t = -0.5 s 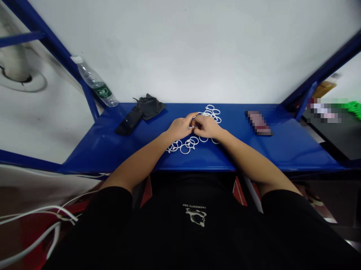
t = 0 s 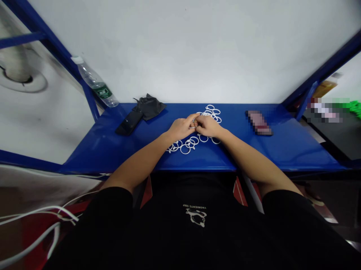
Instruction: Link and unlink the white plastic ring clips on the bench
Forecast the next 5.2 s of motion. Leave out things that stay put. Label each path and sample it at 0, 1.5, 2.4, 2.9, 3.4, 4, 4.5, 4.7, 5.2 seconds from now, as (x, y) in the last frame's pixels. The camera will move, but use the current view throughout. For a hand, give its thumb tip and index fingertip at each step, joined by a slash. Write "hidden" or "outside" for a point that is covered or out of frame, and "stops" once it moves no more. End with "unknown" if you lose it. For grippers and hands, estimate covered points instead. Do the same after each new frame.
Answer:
white plastic ring clip: (204, 138) (201, 138) (194, 118) (193, 118) (194, 119) (195, 120) (194, 120) (197, 119) hidden
left hand: (193, 128)/(198, 115) (195, 139)/(198, 141) (191, 120)/(195, 116) (193, 119)/(195, 115) (191, 118)/(197, 116) (191, 120)/(199, 119) (187, 120)/(198, 119) (190, 121)/(198, 116) (193, 127)/(199, 125)
right hand: (197, 129)/(198, 127) (201, 120)/(198, 120) (195, 120)/(198, 123) (196, 118)/(197, 121) (195, 121)/(200, 125) (194, 122)/(200, 127) (194, 123)/(195, 126) (197, 119)/(196, 120) (214, 136)/(214, 132)

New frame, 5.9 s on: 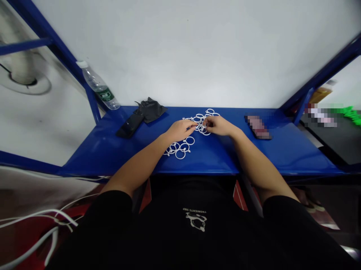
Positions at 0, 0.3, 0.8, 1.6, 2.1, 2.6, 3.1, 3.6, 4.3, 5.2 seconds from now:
white plastic ring clip: (204, 125) (197, 126) (195, 125) (194, 124) (201, 122) hidden hidden hidden hidden hidden
white plastic ring clip: (190, 140) (190, 140) (190, 140) (190, 140) (190, 140) (191, 139) (196, 130) (193, 130) (193, 129) (189, 126)
left hand: (194, 128)/(199, 126) (193, 127)/(197, 128) (191, 126)/(195, 125) (190, 125)/(196, 122) (188, 127)/(191, 128) (188, 127)/(192, 128) (192, 129)/(194, 130) (192, 128)/(194, 128) (190, 129)/(194, 128) (188, 123)/(191, 122)
right hand: (208, 129)/(204, 127) (198, 127)/(197, 128) (196, 127)/(197, 128) (197, 127)/(199, 129) (201, 121)/(205, 122) (193, 138)/(190, 134) (199, 128)/(198, 128) (196, 129)/(192, 127) (194, 130)/(196, 132) (194, 135)/(191, 135)

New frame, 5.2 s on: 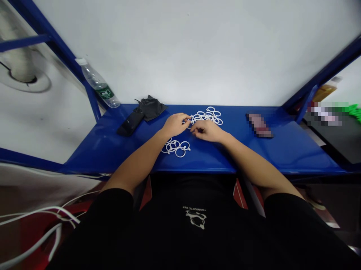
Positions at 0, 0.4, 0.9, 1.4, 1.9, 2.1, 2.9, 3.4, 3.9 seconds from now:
white plastic ring clip: (184, 146) (188, 144) (195, 125) (196, 125) (195, 127) (193, 128) hidden hidden hidden
white plastic ring clip: (180, 152) (180, 152) (180, 152) (180, 152) (180, 152) (180, 152) (183, 149) (189, 136) (196, 120)
right hand: (195, 133)/(191, 133) (192, 145)/(186, 144) (198, 131)/(200, 125) (195, 127)/(196, 123) (194, 129)/(196, 126) (193, 131)/(195, 127) (182, 155)/(177, 150) (191, 140)/(192, 142) (199, 116)/(200, 122)

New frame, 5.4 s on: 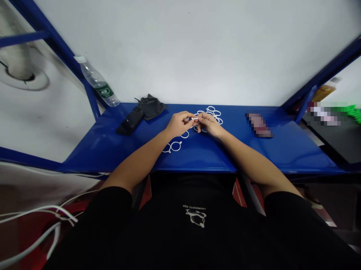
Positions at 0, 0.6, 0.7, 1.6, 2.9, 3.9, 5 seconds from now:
white plastic ring clip: (185, 134) (185, 134) (185, 134) (184, 134) (191, 125) hidden hidden
white plastic ring clip: (175, 146) (175, 146) (175, 146) (175, 146) (175, 146) (182, 137) (194, 118)
left hand: (192, 120)/(196, 118) (186, 120)/(192, 122) (186, 118)/(193, 120) (186, 114)/(188, 114) (187, 121)/(192, 124) (190, 117)/(192, 117) (191, 120)/(191, 119)
right hand: (196, 118)/(197, 121) (192, 122)/(194, 126) (194, 121)/(194, 124) (184, 141)/(183, 137) (193, 129)/(195, 130) (184, 142)/(183, 143) (197, 119)/(193, 117)

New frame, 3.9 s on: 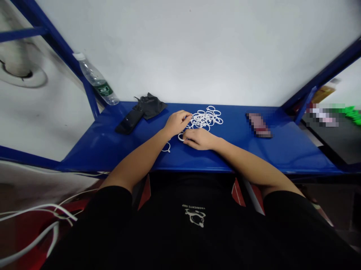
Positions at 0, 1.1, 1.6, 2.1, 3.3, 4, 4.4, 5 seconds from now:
white plastic ring clip: (182, 137) (194, 117) (190, 123) (194, 120) (197, 123) (195, 119) hidden hidden
white plastic ring clip: (166, 147) (166, 147) (166, 147) (166, 147) (166, 147) (166, 147) (166, 147) (177, 137)
left hand: (190, 116)/(192, 117) (191, 120)/(191, 118) (188, 123)/(191, 122) (192, 124)/(190, 126) (196, 124)/(190, 130) (193, 124)/(194, 119) (187, 119)/(188, 118) (191, 118)/(192, 117)
right hand: (184, 142)/(183, 143) (197, 119)/(193, 117) (194, 126)/(192, 123) (194, 123)/(195, 125) (199, 124)/(196, 124) (198, 121)/(195, 119) (189, 128)/(186, 128) (182, 143)/(176, 147)

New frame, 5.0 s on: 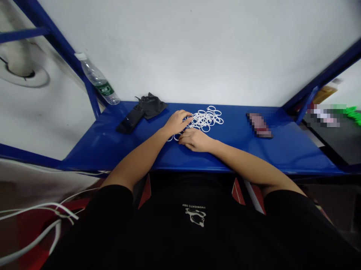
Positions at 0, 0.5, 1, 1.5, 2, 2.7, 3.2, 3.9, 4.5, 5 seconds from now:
white plastic ring clip: (178, 137) (194, 117) (196, 119) (195, 122) (195, 122) hidden hidden hidden hidden hidden
white plastic ring clip: (169, 138) (169, 138) (169, 138) (169, 138) (168, 137) (188, 115) (195, 117) (195, 120) hidden hidden
pile of white plastic ring clips: (205, 119) (205, 119) (205, 119) (205, 119) (205, 119) (205, 119) (205, 119) (205, 119) (199, 121) (198, 120)
left hand: (191, 118)/(192, 117) (195, 120)/(191, 125) (195, 121)/(191, 125) (195, 125)/(191, 129) (163, 135)/(160, 127) (186, 115)/(187, 117) (192, 121)/(189, 124) (193, 122)/(190, 129) (190, 136)/(190, 113) (192, 130)/(189, 114)
right hand: (182, 143)/(177, 147) (197, 118)/(194, 119) (198, 121)/(194, 122) (198, 122)/(194, 125) (200, 121)/(194, 122) (194, 122)/(191, 117) (197, 117)/(195, 119) (199, 122)/(197, 124) (197, 121)/(194, 109) (197, 125)/(199, 111)

